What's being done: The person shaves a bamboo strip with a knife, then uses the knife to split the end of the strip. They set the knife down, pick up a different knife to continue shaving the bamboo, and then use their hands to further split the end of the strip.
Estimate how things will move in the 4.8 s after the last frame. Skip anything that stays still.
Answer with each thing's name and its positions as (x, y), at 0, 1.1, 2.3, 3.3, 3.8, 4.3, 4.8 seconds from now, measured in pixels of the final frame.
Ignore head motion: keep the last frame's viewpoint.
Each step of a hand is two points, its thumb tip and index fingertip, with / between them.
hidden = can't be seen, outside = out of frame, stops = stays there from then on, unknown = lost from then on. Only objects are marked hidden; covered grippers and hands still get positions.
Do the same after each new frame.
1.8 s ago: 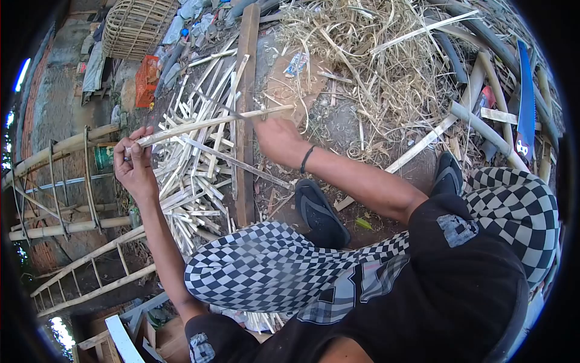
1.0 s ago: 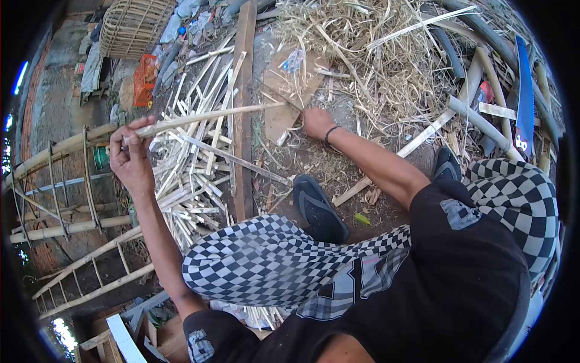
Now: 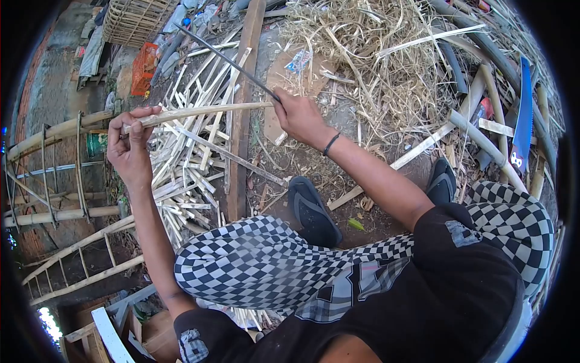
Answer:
long dark-bladed knife: (237, 67) (291, 101) (251, 96) (232, 100) (279, 110) (246, 99) (226, 93)
left hand: (136, 119)/(136, 118) (135, 119)/(136, 111) (147, 111)/(151, 105) (132, 115)/(133, 112) (132, 117)/(131, 114) (129, 108)/(130, 106) (137, 111)/(143, 103)
right hand: (280, 102)/(280, 96) (313, 124)/(313, 121) (280, 118)/(283, 118) (278, 131)/(276, 122) (300, 132)/(299, 127) (279, 128)/(280, 124) (258, 126)/(264, 125)

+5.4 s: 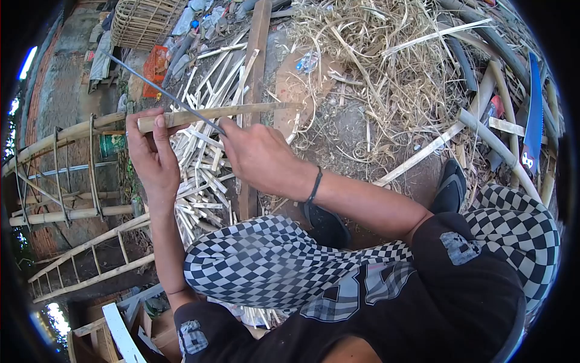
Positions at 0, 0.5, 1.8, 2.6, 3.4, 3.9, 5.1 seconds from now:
flat bamboo strip: (217, 113) (211, 115) (211, 122) (211, 121) (214, 125) stops
long dark-bladed knife: (177, 101) (216, 89) (272, 92) (261, 97) (220, 111) (197, 131) (252, 111)
left hand: (158, 115)/(159, 109) (155, 116)/(154, 111) (149, 134)/(152, 127) (147, 133)/(149, 126) (150, 138)/(156, 136) (149, 138)/(154, 140) (145, 142)/(149, 143)
right hand: (233, 138)/(235, 131) (247, 123)/(251, 123) (287, 115)/(288, 112) (294, 120)/(292, 117) (257, 137)/(261, 135) (253, 154)/(251, 150) (277, 132)/(276, 128)

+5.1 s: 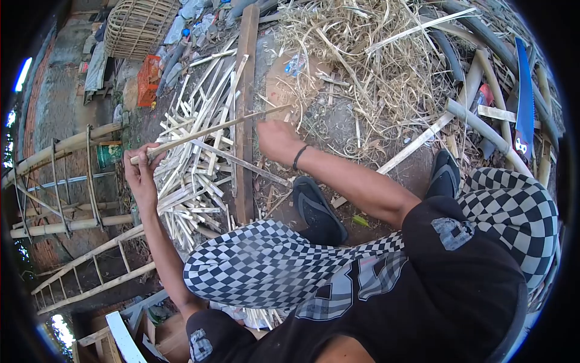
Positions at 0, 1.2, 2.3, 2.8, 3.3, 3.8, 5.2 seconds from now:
long dark-bladed knife: (241, 114) (279, 102) (280, 114) (228, 122) (202, 132) (204, 129) (295, 109)
left hand: (139, 149)/(143, 149) (139, 144)/(142, 146) (139, 143)/(143, 143) (143, 140)/(147, 143) (147, 152)/(149, 154) (150, 156)/(151, 157) (146, 144)/(146, 145)
right hand: (266, 134)/(265, 130) (296, 125)/(296, 122) (305, 132)/(304, 129) (262, 144)/(260, 136) (248, 155)/(245, 146) (253, 149)/(248, 139) (316, 125)/(316, 122)

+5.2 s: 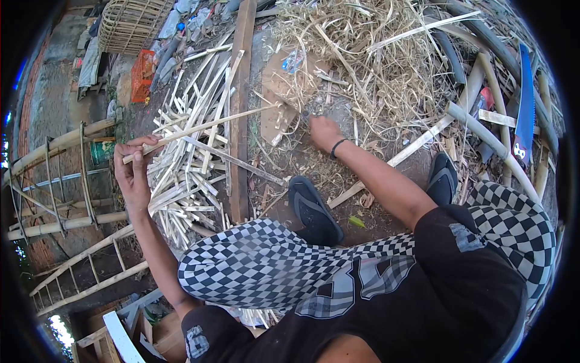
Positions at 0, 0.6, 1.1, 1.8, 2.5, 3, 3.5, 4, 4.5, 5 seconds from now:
flat bamboo strip: (201, 127) (202, 129) (198, 134) (207, 135) (212, 135) (213, 130) (211, 162) (167, 134) (184, 135) (187, 138)
long dark-bladed knife: (292, 107) (294, 107) (265, 102) (201, 122) (198, 116) (188, 115) (191, 147) (227, 83) (209, 106) (191, 123)
left hand: (139, 147)/(138, 147) (143, 149)/(139, 147) (151, 160)/(144, 161) (126, 142)/(146, 174) (137, 140)/(149, 175) (133, 133)/(147, 169) (173, 138)/(172, 171) (83, 163)/(110, 186) (109, 141)/(128, 166) (113, 143)/(131, 170)
right hand: (313, 124)/(313, 121) (322, 128)/(321, 126) (295, 118)/(301, 116) (251, 148)/(257, 144) (240, 139)/(244, 133) (232, 148)/(238, 147) (233, 167)/(240, 165) (261, 111)/(267, 114) (247, 128)/(251, 126) (233, 146)/(242, 143)

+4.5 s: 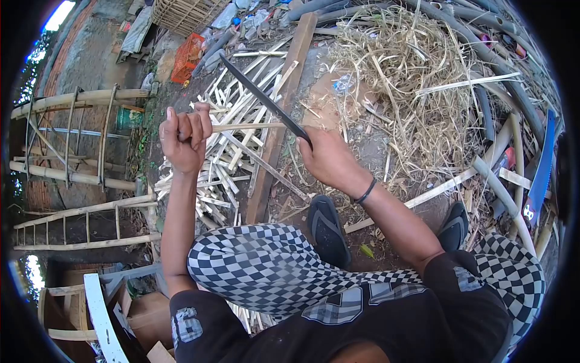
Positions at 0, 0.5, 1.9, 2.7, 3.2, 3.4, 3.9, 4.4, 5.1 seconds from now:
flat bamboo strip: (245, 126) (248, 130) (251, 129) (256, 134) (258, 134) (252, 138) (253, 138) (251, 138) (256, 130)
long dark-bladed knife: (272, 107) (253, 118) (239, 124) (241, 121) (225, 126) (284, 126) (250, 128) (291, 133) (321, 127)
left hand: (166, 107)/(178, 138) (171, 110)/(180, 143) (177, 105)/(184, 141) (172, 114)/(183, 147) (176, 119)/(184, 149) (171, 123)/(177, 152) (171, 126)/(177, 154) (172, 122)/(177, 151) (171, 106)/(177, 135)
right hand: (303, 138)/(305, 137) (288, 151)/(295, 150) (276, 159)/(284, 160) (272, 156)/(277, 154) (271, 159)/(277, 158) (303, 147)/(303, 143) (284, 157)/(289, 156) (306, 151)/(310, 150) (337, 152)/(337, 152)

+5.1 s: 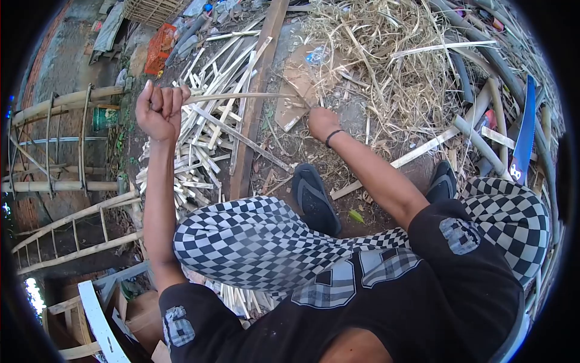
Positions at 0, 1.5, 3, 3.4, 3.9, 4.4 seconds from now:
flat bamboo strip: (231, 95) (191, 20) outside outside (195, 33) (175, 34)
long dark-bladed knife: (297, 95) (325, 133) stops
left hand: (145, 80)/(152, 109) (94, 78)/(109, 88) outside/(270, 24) outside/(237, 36) (188, 14)/(197, 12) (163, 16)/(177, 17)
right hand: (315, 119)/(315, 119) outside unknown

